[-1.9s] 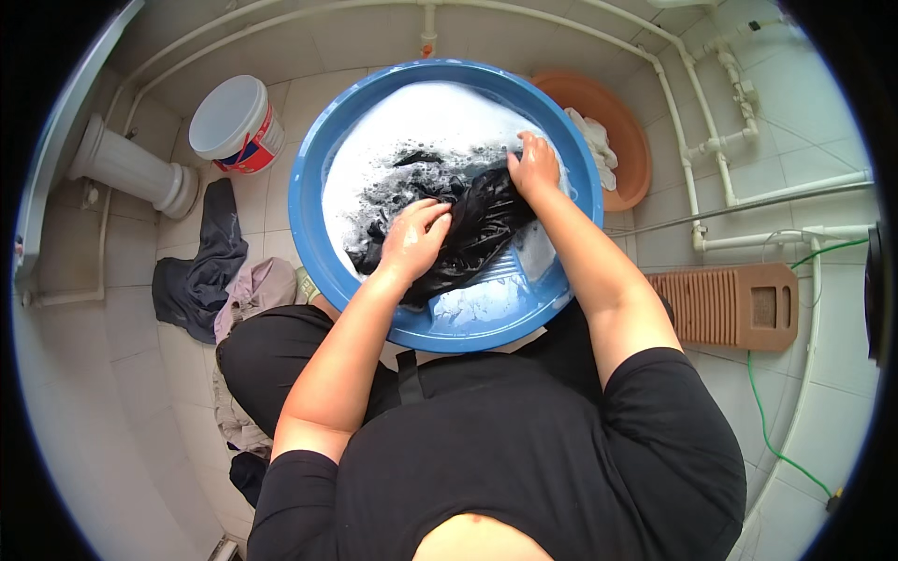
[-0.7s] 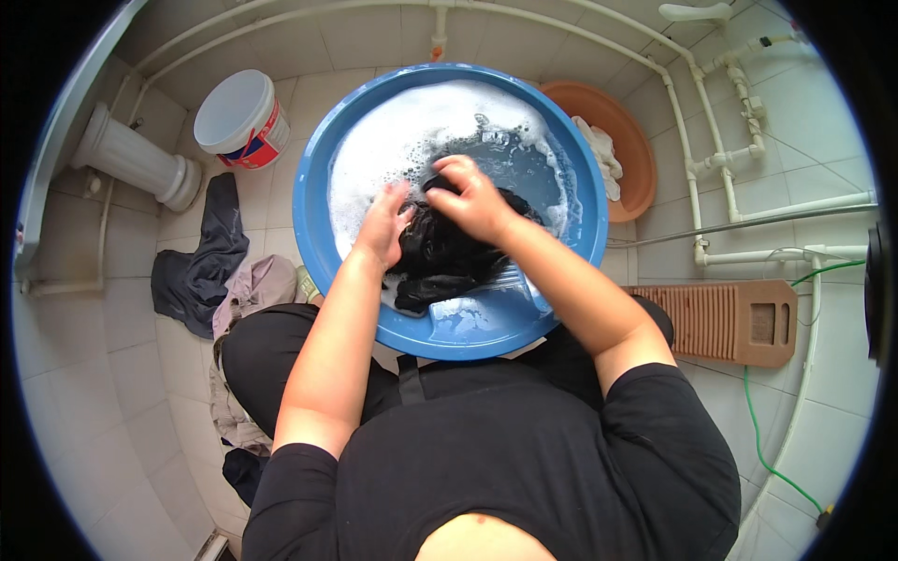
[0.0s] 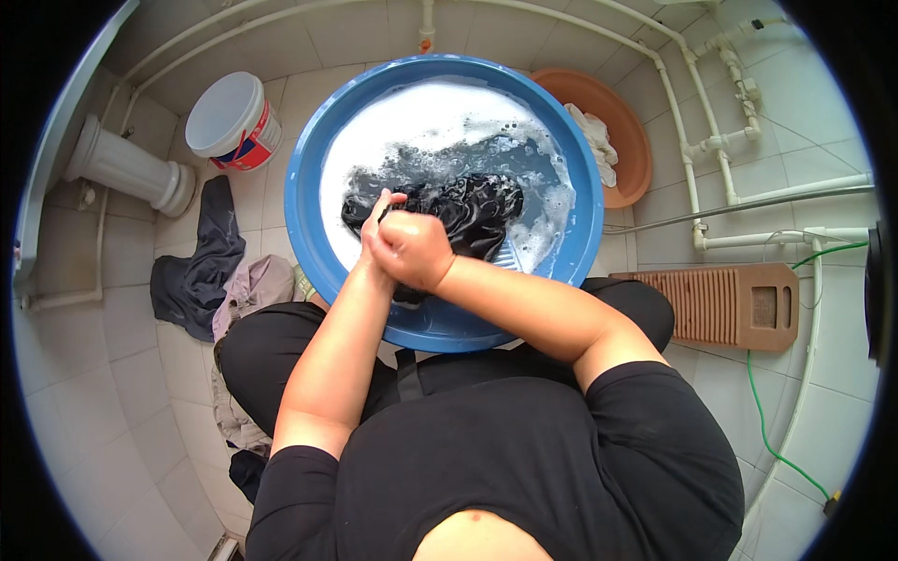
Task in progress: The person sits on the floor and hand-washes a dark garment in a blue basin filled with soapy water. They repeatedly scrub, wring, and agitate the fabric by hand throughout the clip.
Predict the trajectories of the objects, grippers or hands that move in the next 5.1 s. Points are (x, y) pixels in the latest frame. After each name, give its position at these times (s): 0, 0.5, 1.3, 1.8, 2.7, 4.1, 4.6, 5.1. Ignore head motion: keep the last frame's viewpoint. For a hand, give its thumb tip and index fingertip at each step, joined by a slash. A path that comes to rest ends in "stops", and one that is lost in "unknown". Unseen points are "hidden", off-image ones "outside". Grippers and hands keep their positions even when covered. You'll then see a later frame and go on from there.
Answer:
wet black garment: (466, 217) (438, 226) (455, 211) (450, 226) (469, 219) (448, 222) (486, 216) (478, 217)
left hand: (384, 194)/(403, 198) (374, 197)/(379, 190) (379, 195)/(396, 172) (425, 201)/(407, 194) (434, 141)/(435, 162) (400, 148)/(437, 147) (392, 170)/(421, 186) (391, 192)/(416, 199)
right hand: (372, 235)/(393, 242) (465, 171)/(478, 172) (374, 240)/(395, 243) (472, 155)/(485, 166) (452, 161)/(435, 181) (463, 159)/(470, 158) (427, 192)/(437, 203) (419, 221)/(429, 226)

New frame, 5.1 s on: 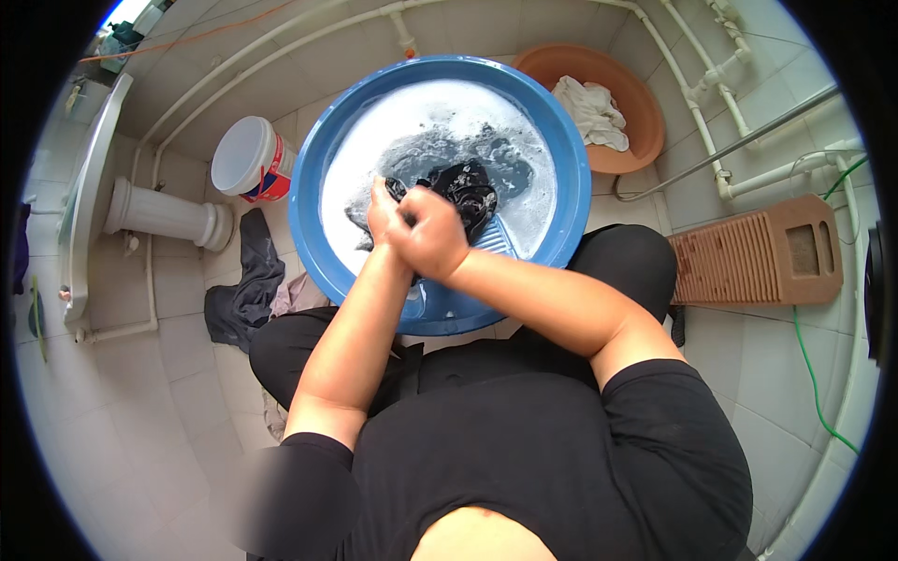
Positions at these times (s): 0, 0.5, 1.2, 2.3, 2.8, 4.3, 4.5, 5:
wet black garment: (456, 199) (436, 222) (423, 187) (427, 176) (433, 181) (408, 189) (422, 186) (417, 183)
left hand: (377, 192)/(401, 194) (389, 176)/(414, 174) (396, 214)/(392, 208) (398, 223)/(390, 217) (400, 211)/(388, 204) (420, 198)/(443, 195) (434, 190)/(453, 195) (390, 235)/(371, 223)
right hand: (390, 211)/(404, 215) (431, 156)/(444, 171) (498, 157)/(489, 152) (508, 169)/(506, 168) (503, 191)/(495, 160) (418, 204)/(430, 212) (491, 137)/(504, 148) (479, 171)/(475, 166)

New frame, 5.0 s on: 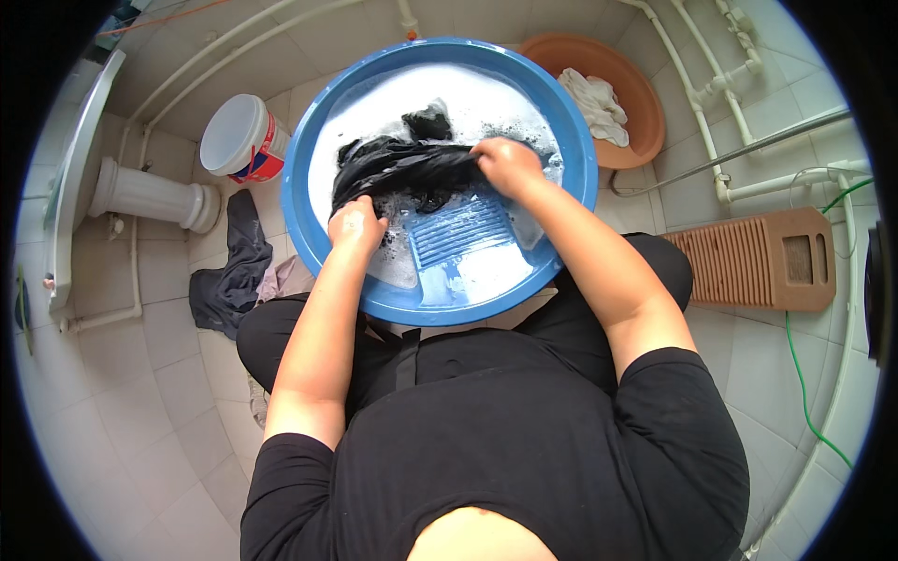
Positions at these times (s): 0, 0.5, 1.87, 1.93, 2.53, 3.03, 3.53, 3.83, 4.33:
wet black garment: (414, 168) (423, 115) (472, 164) (477, 164) (469, 172) (447, 187) (440, 178) (452, 176) (459, 178)
left hand: (384, 222)/(364, 208) (293, 149)/(292, 128) (398, 131)/(416, 133) (395, 134)/(419, 138) (398, 164)/(421, 155) (403, 148)/(436, 148) (400, 156)/(405, 144) (386, 156)/(408, 151) (399, 180)/(419, 177)
right hand: (480, 158)/(475, 153) (576, 6)/(557, 1) (431, 158)/(434, 147) (412, 178)/(411, 167) (400, 167)/(412, 179) (442, 119)/(454, 135) (464, 149)/(482, 141) (370, 228)/(385, 211) (385, 206)/(398, 207)

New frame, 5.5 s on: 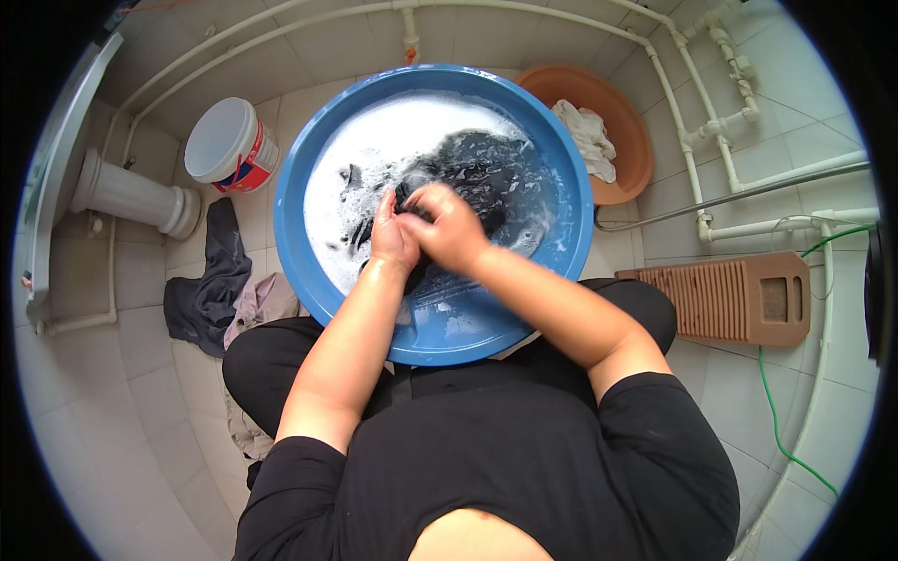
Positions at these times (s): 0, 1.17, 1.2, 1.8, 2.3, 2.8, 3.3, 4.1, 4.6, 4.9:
wet black garment: (456, 203) (434, 241) (439, 240) (443, 240) (437, 228) (423, 245) (461, 222) (448, 235) (434, 260) (454, 243)
left hand: (386, 189)/(407, 186) (410, 198)/(425, 204) (421, 201)/(436, 208) (385, 240)/(375, 228) (391, 234)/(379, 228) (374, 194)/(403, 193) (381, 199)/(407, 199) (406, 234)/(395, 216) (403, 228)/(402, 200) (401, 237)/(400, 220)
right hand: (403, 221)/(415, 203) (422, 185)/(440, 197) (438, 174)/(455, 187) (489, 180)/(491, 173) (492, 181)/(497, 158) (429, 225)/(430, 203) (382, 220)/(400, 220) (468, 177)/(467, 158) (465, 245)/(473, 231) (516, 169)/(531, 156)

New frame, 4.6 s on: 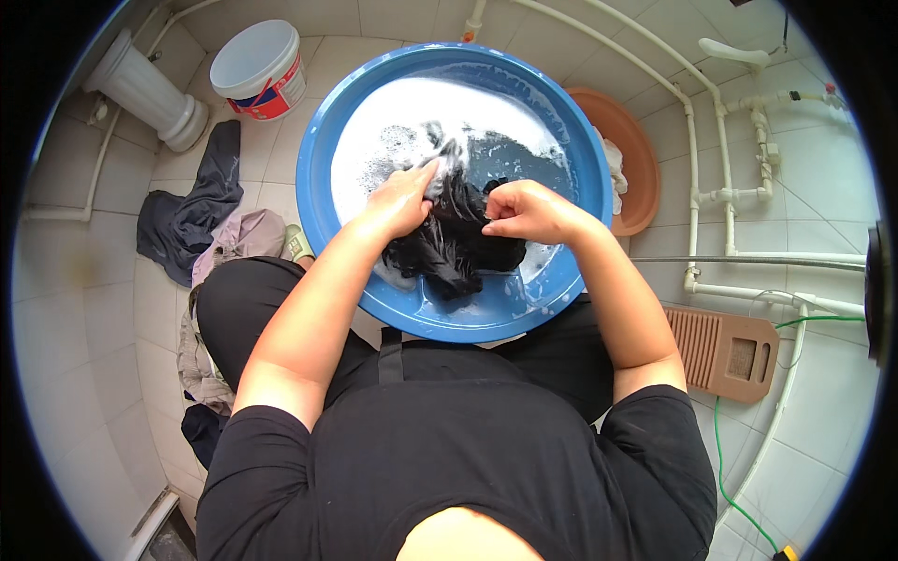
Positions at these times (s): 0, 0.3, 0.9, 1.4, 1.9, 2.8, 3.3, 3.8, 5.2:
wet black garment: (452, 236) (473, 225) (466, 229) (479, 215) (473, 222) (483, 213) (483, 207) (450, 208) (463, 197)
left hand: (428, 196)/(434, 169) (430, 203)/(432, 187) (439, 217)/(431, 212) (414, 162)/(437, 169) (466, 195)/(451, 215) (405, 149)/(436, 155) (421, 163)/(444, 164) (406, 151)/(424, 155) (406, 174)/(429, 179)
right hand: (491, 229)/(501, 218) (547, 174)/(562, 168) (507, 184)/(522, 178) (405, 216)/(414, 207) (550, 140)/(543, 151) (403, 216)/(420, 207) (405, 193)/(417, 194) (496, 171)/(507, 172) (410, 185)/(423, 191)

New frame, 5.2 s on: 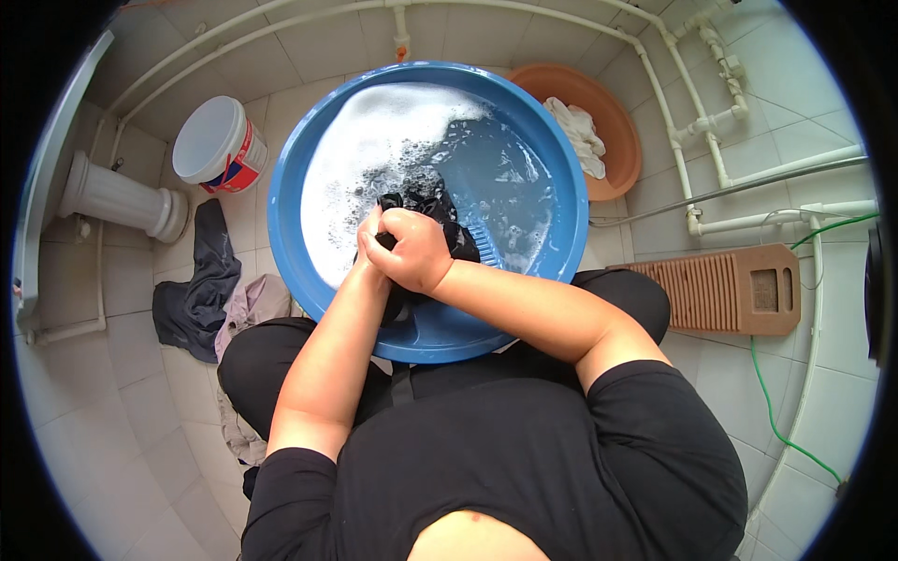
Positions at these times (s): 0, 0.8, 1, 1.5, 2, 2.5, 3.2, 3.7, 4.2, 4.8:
wet black garment: (432, 217) (431, 233) (433, 225) (436, 220) (407, 231) (432, 219) (397, 248) (409, 213) (413, 225) (412, 212)
left hand: (376, 211)/(398, 209) (374, 186)/(404, 178) (375, 190)/(401, 187) (379, 198)/(398, 206) (345, 181)/(352, 170) (389, 215)/(383, 215) (358, 179)/(390, 179) (376, 205)/(401, 201) (363, 193)/(363, 191) (377, 193)/(406, 191)
right hand: (373, 225)/(389, 226) (433, 176)/(448, 163) (365, 274)/(377, 262) (369, 237)/(382, 242) (452, 203)/(449, 195) (518, 121)/(512, 121) (396, 223)/(398, 204) (366, 235)/(382, 234) (444, 183)/(462, 163) (367, 250)/(383, 242)

